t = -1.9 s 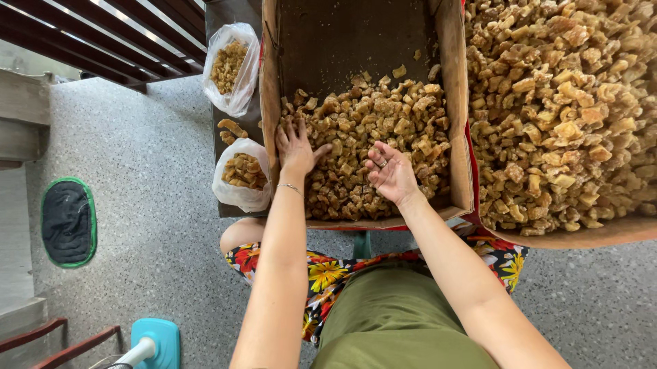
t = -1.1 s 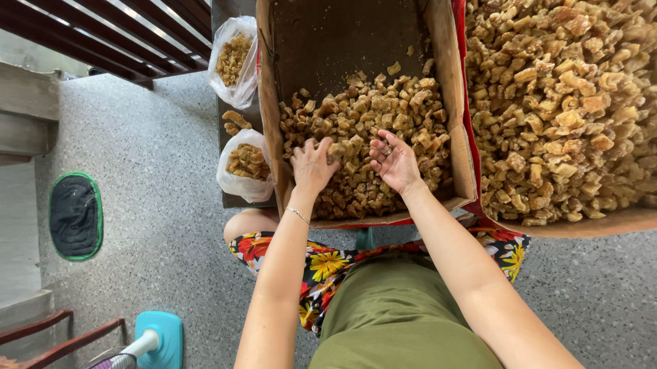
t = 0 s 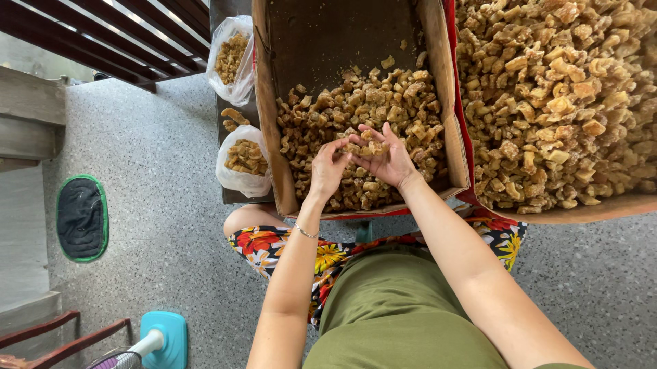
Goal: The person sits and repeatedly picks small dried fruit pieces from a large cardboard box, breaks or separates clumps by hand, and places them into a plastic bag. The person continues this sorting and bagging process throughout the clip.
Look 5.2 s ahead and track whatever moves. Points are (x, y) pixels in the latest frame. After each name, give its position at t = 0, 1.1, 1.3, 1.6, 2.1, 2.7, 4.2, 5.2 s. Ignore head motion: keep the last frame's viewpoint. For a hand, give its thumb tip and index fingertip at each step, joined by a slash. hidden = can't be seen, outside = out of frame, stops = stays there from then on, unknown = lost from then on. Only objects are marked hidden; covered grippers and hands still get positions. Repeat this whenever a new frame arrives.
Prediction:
handful of dried fruit pieces: (366, 147) (372, 149) (374, 147) (377, 150) (374, 150) (385, 147) (364, 158) (363, 154)
left hand: (348, 154)/(346, 139) (344, 145)/(350, 139) (350, 144)/(352, 135) (372, 155)/(374, 142) (349, 142)/(350, 124) (346, 177)/(345, 163) (352, 155)/(346, 138) (346, 159)/(342, 138)
right hand: (387, 123)/(361, 127) (380, 128)/(367, 132) (390, 123)/(366, 124) (392, 122)/(359, 130) (394, 122)/(367, 127) (403, 121)/(382, 125) (361, 146)/(351, 144) (370, 149)/(360, 130)

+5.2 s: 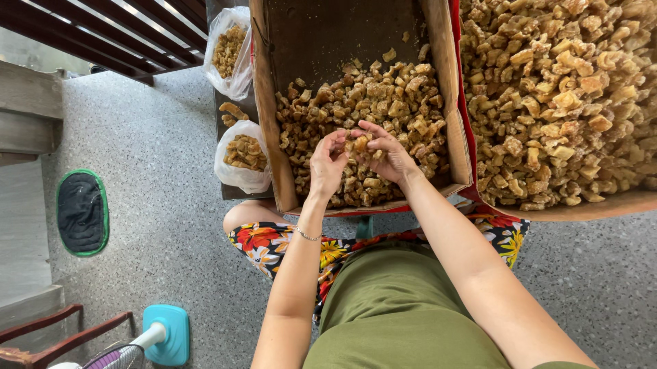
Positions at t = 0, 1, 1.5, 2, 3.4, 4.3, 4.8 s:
handful of dried fruit pieces: (364, 149) (376, 143) (385, 138) (381, 139) (380, 140) (376, 142) (391, 134)
left hand: (347, 154)/(343, 133) (324, 153)/(322, 135) (360, 166)/(348, 142) (348, 163)/(349, 148) (377, 144)/(376, 117) (349, 139)/(351, 123) (329, 156)/(321, 142)
right hand: (371, 144)/(361, 124) (393, 117)/(370, 118) (404, 116)/(385, 112) (408, 115)/(381, 111) (395, 117)/(369, 122) (399, 117)/(368, 121) (419, 109)/(391, 108)

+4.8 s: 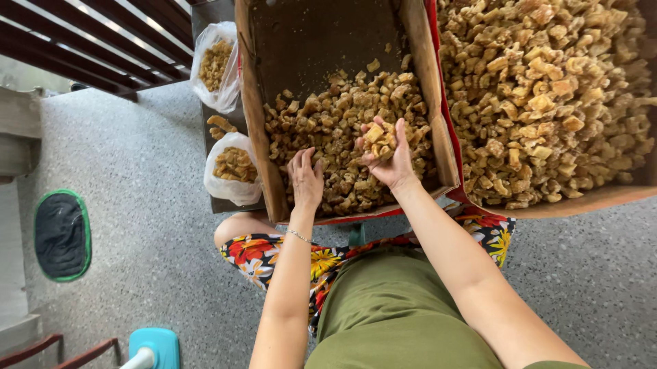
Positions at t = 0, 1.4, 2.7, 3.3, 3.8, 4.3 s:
small handful of dried fruit pieces: hidden hidden (360, 154) (358, 161) (364, 155) (373, 155)
golden dried fruit chunk: hidden hidden (322, 156) (338, 156) (337, 160) (366, 140)
left hand: (319, 164)/(311, 151) (350, 154)/(336, 132) (333, 159)/(328, 142) (344, 165)/(339, 144) (340, 166)/(329, 138) (320, 147)/(318, 134)
right hand: (405, 115)/(378, 115) (381, 129)/(374, 134) (369, 134)/(350, 134) (360, 142)/(346, 146) (367, 137)/(355, 140) (379, 127)/(364, 130)

